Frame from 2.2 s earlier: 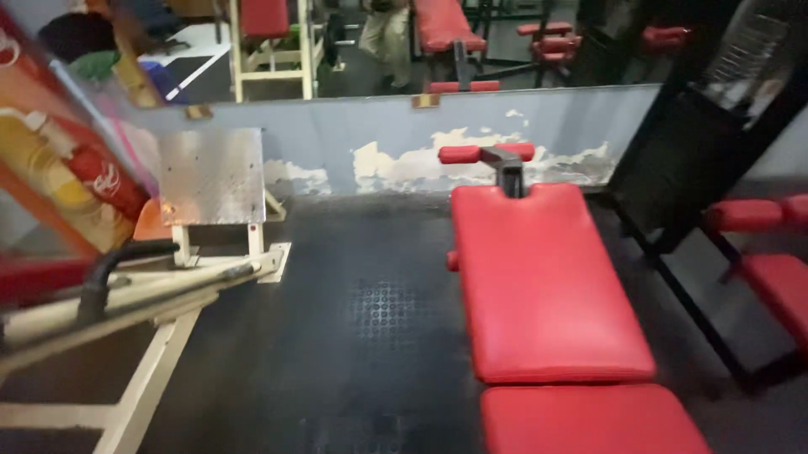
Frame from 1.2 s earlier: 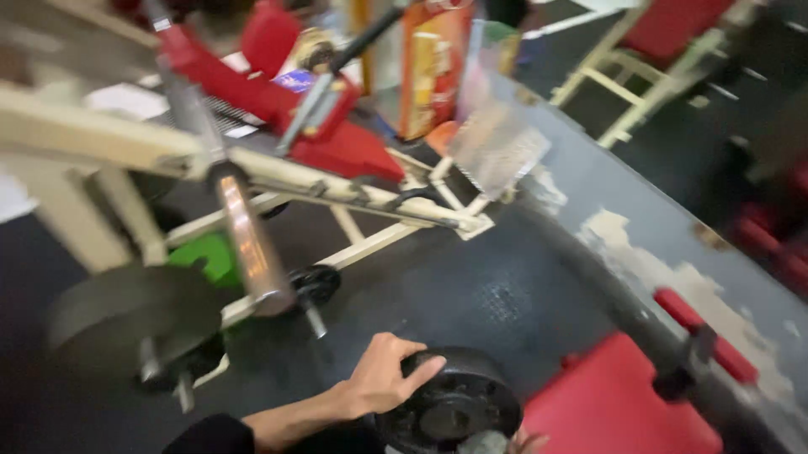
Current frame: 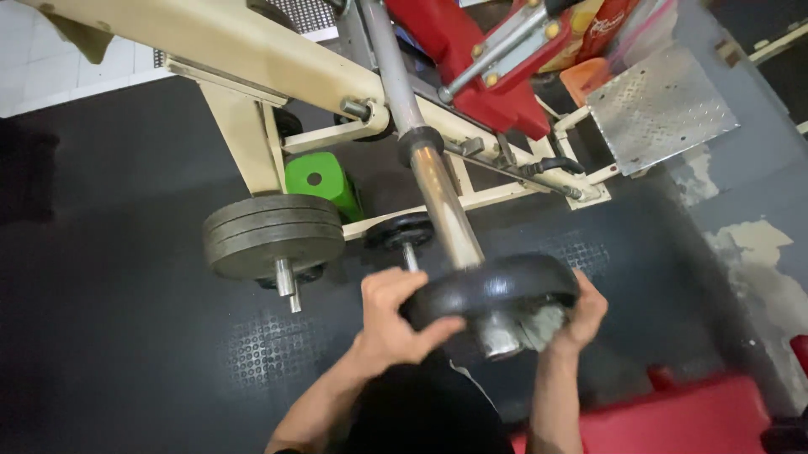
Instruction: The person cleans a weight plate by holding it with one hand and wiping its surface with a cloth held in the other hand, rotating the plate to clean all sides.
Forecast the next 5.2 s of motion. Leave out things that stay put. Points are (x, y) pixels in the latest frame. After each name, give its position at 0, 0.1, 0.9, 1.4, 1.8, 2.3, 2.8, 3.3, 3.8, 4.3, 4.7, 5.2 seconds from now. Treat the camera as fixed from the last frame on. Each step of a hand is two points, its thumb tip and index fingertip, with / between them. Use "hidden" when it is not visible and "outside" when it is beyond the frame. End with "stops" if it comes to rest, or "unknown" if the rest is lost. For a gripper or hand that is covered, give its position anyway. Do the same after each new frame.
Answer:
black weight plate with holes: (490, 300) (480, 267) (428, 155) stops
green and beige patterned cloth: (542, 327) (526, 298) (464, 285) (469, 312) (428, 294) (318, 344) (372, 362) (346, 397) (382, 410) (383, 419) (361, 352) (413, 392)
left hand: (456, 322)/(427, 280) (452, 284)/(422, 252) (469, 183)/(491, 180) (475, 157)/(549, 169) (418, 273)/(436, 275) (309, 344)/(281, 321) (373, 384)/(368, 383) (381, 432)/(316, 403) (377, 399)/(367, 388) (361, 421)/(355, 394) (325, 405)/(333, 402) (381, 390)/(386, 394)
right hand: (589, 294)/(552, 271) (570, 270)/(545, 252) (499, 250)/(479, 249) (501, 268)/(488, 268) (448, 258)/(444, 254) (328, 345)/(314, 318) (351, 350)/(335, 347) (351, 386)/(331, 379) (391, 442)/(369, 416) (355, 447)/(340, 430) (332, 317)/(322, 324) (393, 358)/(392, 368)

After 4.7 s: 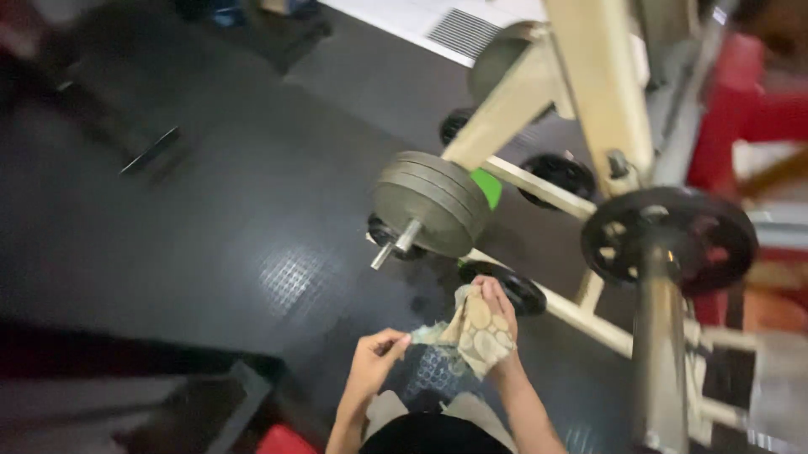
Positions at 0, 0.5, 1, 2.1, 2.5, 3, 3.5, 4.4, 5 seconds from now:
green and beige patterned cloth: (476, 330) (457, 404) (483, 332) (513, 280) (516, 286) (513, 303) (517, 305) (511, 301) (506, 319)
left hand: (408, 341)/(413, 345) (426, 377)/(425, 385) (392, 372)/(395, 375) (466, 294)/(471, 290) (495, 291)/(500, 281) (507, 292)/(508, 279) (510, 293)/(508, 277) (510, 294)/(513, 279) (510, 299)/(507, 293)
right hand: (488, 285)/(473, 283) (463, 363)/(452, 370) (493, 318)/(494, 320) (515, 270)/(526, 270) (516, 276)/(527, 274) (513, 302)/(517, 296) (517, 301)/(526, 296) (508, 298)/(520, 293) (510, 314)/(519, 307)

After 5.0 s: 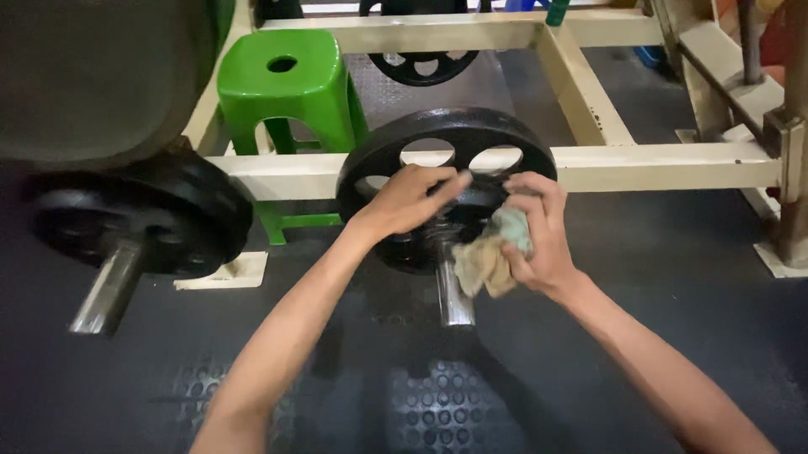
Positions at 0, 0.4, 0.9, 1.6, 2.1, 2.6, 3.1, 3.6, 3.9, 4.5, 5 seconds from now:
green and beige patterned cloth: (492, 252) (458, 243) (462, 240) (455, 246) (442, 244) (443, 248) (443, 247) (445, 245) (452, 246) (446, 247) (434, 247)
small black weight plate: (442, 230) (438, 232) (438, 231) (439, 229) (439, 229) (439, 229) (440, 231) (406, 231) (413, 233) (431, 233) (440, 235)
left hand: (470, 187)/(452, 190) (453, 158)/(445, 190) (457, 162)/(455, 187) (467, 174)/(456, 185) (464, 170)/(451, 191) (462, 170)/(450, 188) (466, 176)/(450, 187) (453, 184)/(436, 186) (453, 181)/(438, 183) (466, 182)/(453, 185) (466, 172)/(457, 188)
right hand: (493, 233)/(504, 195) (454, 232)/(467, 174) (468, 232)/(461, 174) (455, 246)/(454, 154) (446, 219)/(465, 178) (445, 238)/(460, 174) (461, 230)/(467, 177) (457, 237)/(477, 177) (456, 239)/(479, 179) (457, 237)/(480, 180) (449, 226)/(467, 174)

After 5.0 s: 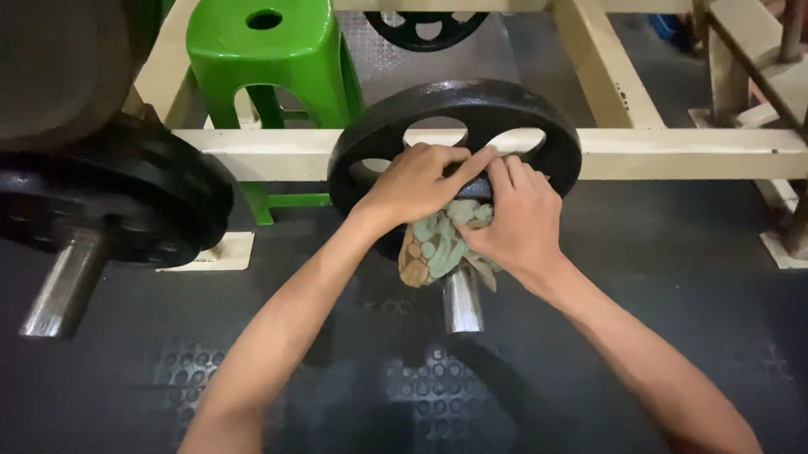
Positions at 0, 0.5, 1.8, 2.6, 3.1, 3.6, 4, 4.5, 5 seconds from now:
green and beige patterned cloth: (444, 245) (453, 243) (458, 245) (462, 245) (462, 237) (469, 232) (471, 239) (458, 241) (457, 241)
left hand: (487, 159)/(472, 177) (491, 162)/(476, 175) (494, 168)/(475, 170) (492, 166)/(473, 172) (491, 163)/(472, 170) (510, 258)/(539, 232) (479, 195)/(491, 189) (487, 146)/(489, 145) (478, 149)/(477, 153)
right hand: (462, 220)/(486, 162) (476, 223)/(482, 163) (488, 240)/(488, 173) (480, 219)/(487, 171) (493, 247)/(488, 171) (474, 224)/(482, 159) (478, 225)/(485, 159) (477, 234)/(484, 159) (469, 223)/(485, 160)

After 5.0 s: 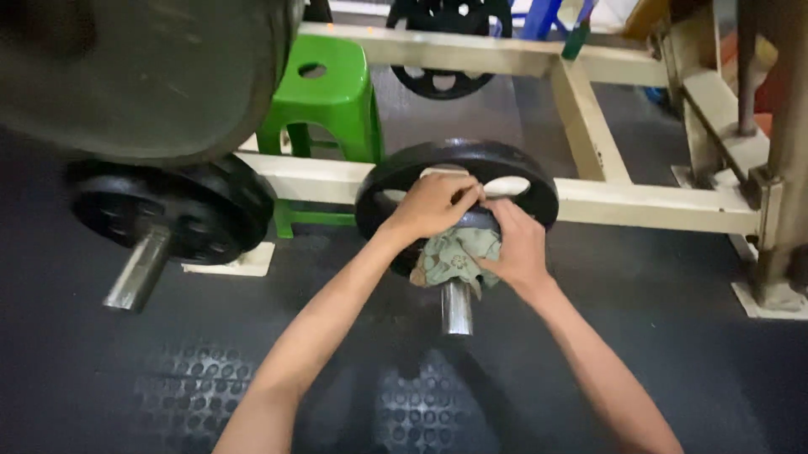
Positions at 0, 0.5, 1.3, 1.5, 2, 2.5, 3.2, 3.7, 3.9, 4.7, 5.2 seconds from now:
right hand: (467, 245)/(482, 200) (477, 251)/(481, 194) (492, 257)/(485, 197) (481, 256)/(483, 199) (469, 248)/(484, 200) (481, 254)/(482, 200) (478, 245)/(482, 198) (476, 243)/(485, 197) (473, 244)/(485, 197) (473, 236)/(487, 194) (474, 245)/(482, 199)

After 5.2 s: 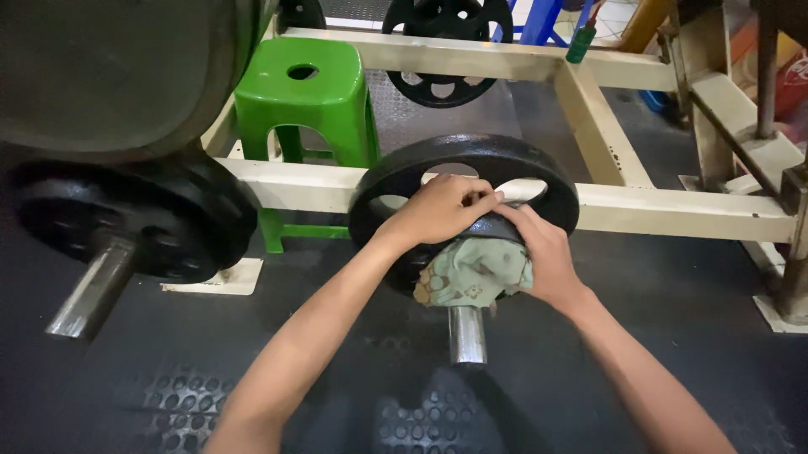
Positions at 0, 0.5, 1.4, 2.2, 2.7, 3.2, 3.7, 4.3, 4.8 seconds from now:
left hand: (501, 199)/(491, 204) (501, 200)/(491, 204) (457, 206)/(464, 215) (481, 272)/(491, 208) (485, 254)/(477, 223) (485, 255)/(485, 215) (486, 239)/(477, 220) (481, 210)/(473, 217) (480, 209)/(477, 212)
right hand: (487, 260)/(496, 206) (491, 257)/(499, 206) (482, 276)/(474, 204) (476, 270)/(485, 212) (480, 278)/(467, 219) (479, 264)/(468, 209) (478, 255)/(477, 202) (485, 263)/(483, 206) (495, 264)/(483, 207)

